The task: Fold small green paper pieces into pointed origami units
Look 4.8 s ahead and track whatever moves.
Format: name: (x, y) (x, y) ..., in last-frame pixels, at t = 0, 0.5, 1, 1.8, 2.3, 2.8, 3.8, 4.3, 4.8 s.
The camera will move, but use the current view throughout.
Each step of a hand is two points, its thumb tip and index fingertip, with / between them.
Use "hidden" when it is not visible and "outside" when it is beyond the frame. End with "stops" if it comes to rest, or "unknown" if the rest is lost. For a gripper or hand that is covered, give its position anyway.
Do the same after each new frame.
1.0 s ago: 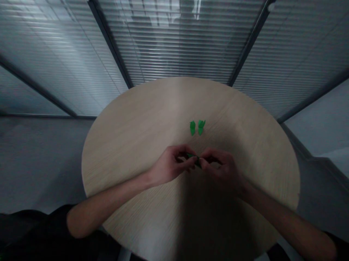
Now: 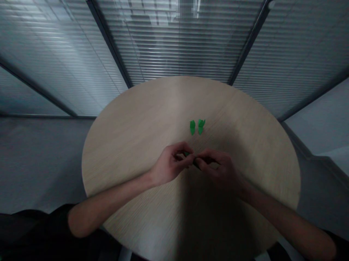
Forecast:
green folded paper piece: (195, 161) (196, 154) (196, 154) (196, 153) (196, 154) (197, 151) stops
left hand: (197, 156)/(192, 158) (197, 149)/(194, 154) (198, 157)/(196, 157) (196, 157)/(196, 157) (194, 158)/(194, 158) (193, 155)/(191, 156) (191, 154)/(190, 151) (192, 154)/(191, 153) (193, 156)/(190, 157)
right hand: (196, 160)/(195, 163) (199, 154)/(197, 159) (198, 155)/(197, 157) (199, 154)/(200, 153) (197, 154)/(198, 155) stops

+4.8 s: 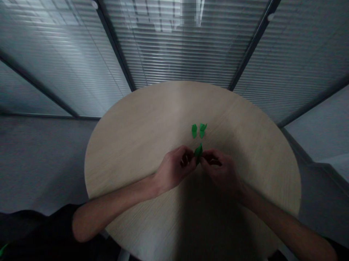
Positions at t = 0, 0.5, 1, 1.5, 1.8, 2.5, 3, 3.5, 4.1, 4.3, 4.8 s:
green folded paper piece: (198, 154) (198, 155) (197, 155) (197, 155) (196, 153) (194, 148) (196, 155) (197, 156) (197, 157) stops
left hand: (195, 160)/(192, 161) (194, 160)/(193, 161) (193, 161)/(194, 164) (194, 164)/(194, 167) (195, 162)/(194, 164) (196, 153)/(196, 157) (197, 157)/(195, 161) (195, 161)/(193, 165) (198, 162)/(198, 165) (197, 160)/(199, 163) (198, 160)/(196, 163)
right hand: (199, 159)/(198, 159) (201, 160)/(199, 160) (201, 161)/(199, 160) (201, 161)/(199, 162) (200, 162)/(195, 160) (204, 166)/(193, 154) (201, 162)/(205, 157) (198, 161)/(200, 158) (201, 157)/(200, 154) stops

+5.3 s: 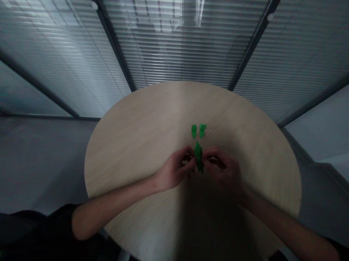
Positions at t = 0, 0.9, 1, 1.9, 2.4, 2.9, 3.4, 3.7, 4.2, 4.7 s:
left hand: (200, 159)/(196, 162) (197, 165)/(196, 165) (197, 165)/(196, 165) (198, 164)/(196, 161) (197, 165)/(197, 161) (197, 166)/(198, 163) (197, 167)/(199, 163) (197, 166)/(198, 164) (197, 167)/(199, 163) (201, 161)/(200, 158)

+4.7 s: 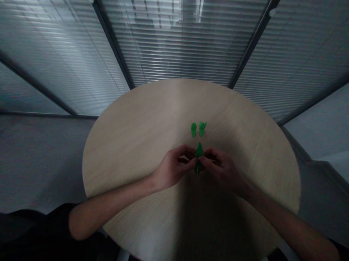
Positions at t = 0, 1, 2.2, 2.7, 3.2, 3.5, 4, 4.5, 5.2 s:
left hand: (200, 160)/(200, 156) (200, 158)/(199, 160) (202, 156)/(198, 159) (200, 154)/(197, 158) (197, 154)/(197, 155) (197, 154)/(196, 158) (198, 151)/(195, 158) (202, 156)/(194, 160) (198, 151)/(191, 158)
right hand: (199, 158)/(198, 161) (199, 153)/(199, 161) (199, 154)/(200, 164) (197, 157)/(197, 164) (196, 160)/(194, 163) (195, 162)/(195, 167) (193, 162)/(192, 168) stops

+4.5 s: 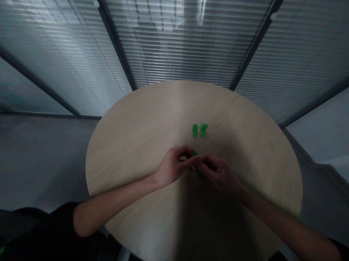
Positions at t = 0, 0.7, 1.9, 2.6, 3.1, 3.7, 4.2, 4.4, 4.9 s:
green folded paper piece: (197, 164) (196, 163) (195, 161) (193, 158) (192, 159) (193, 159) (198, 155) stops
left hand: (204, 157)/(196, 161) (200, 152)/(193, 159) (199, 152)/(195, 162) (196, 148)/(193, 158) (195, 148)/(193, 158) (196, 149)/(193, 159) (194, 143)/(195, 155) (197, 148)/(195, 147) (198, 153)/(194, 152)
right hand: (195, 163)/(194, 169) (193, 163)/(194, 170) (191, 165)/(192, 175) (189, 168)/(191, 180) (190, 171)/(189, 179) (189, 168)/(192, 181) (197, 158)/(194, 169) (198, 157)/(195, 168) (200, 155)/(195, 165)

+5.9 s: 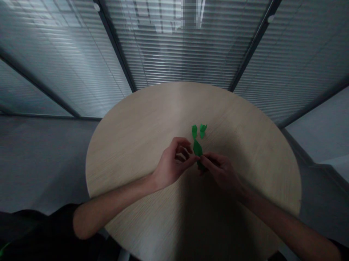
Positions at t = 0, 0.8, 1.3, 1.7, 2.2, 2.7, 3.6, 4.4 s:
left hand: (198, 157)/(190, 147) (199, 156)/(193, 155) (198, 157)/(195, 154) (197, 159)/(198, 160) (197, 162)/(199, 157) (195, 162)/(202, 160) (191, 166)/(206, 162) (200, 156)/(198, 158)
right hand: (199, 157)/(196, 163) (199, 157)/(196, 166) (199, 158)/(195, 164) (200, 158)/(197, 164) (200, 158)/(197, 163) (199, 158)/(197, 166) (206, 152)/(198, 159) (202, 155)/(198, 160)

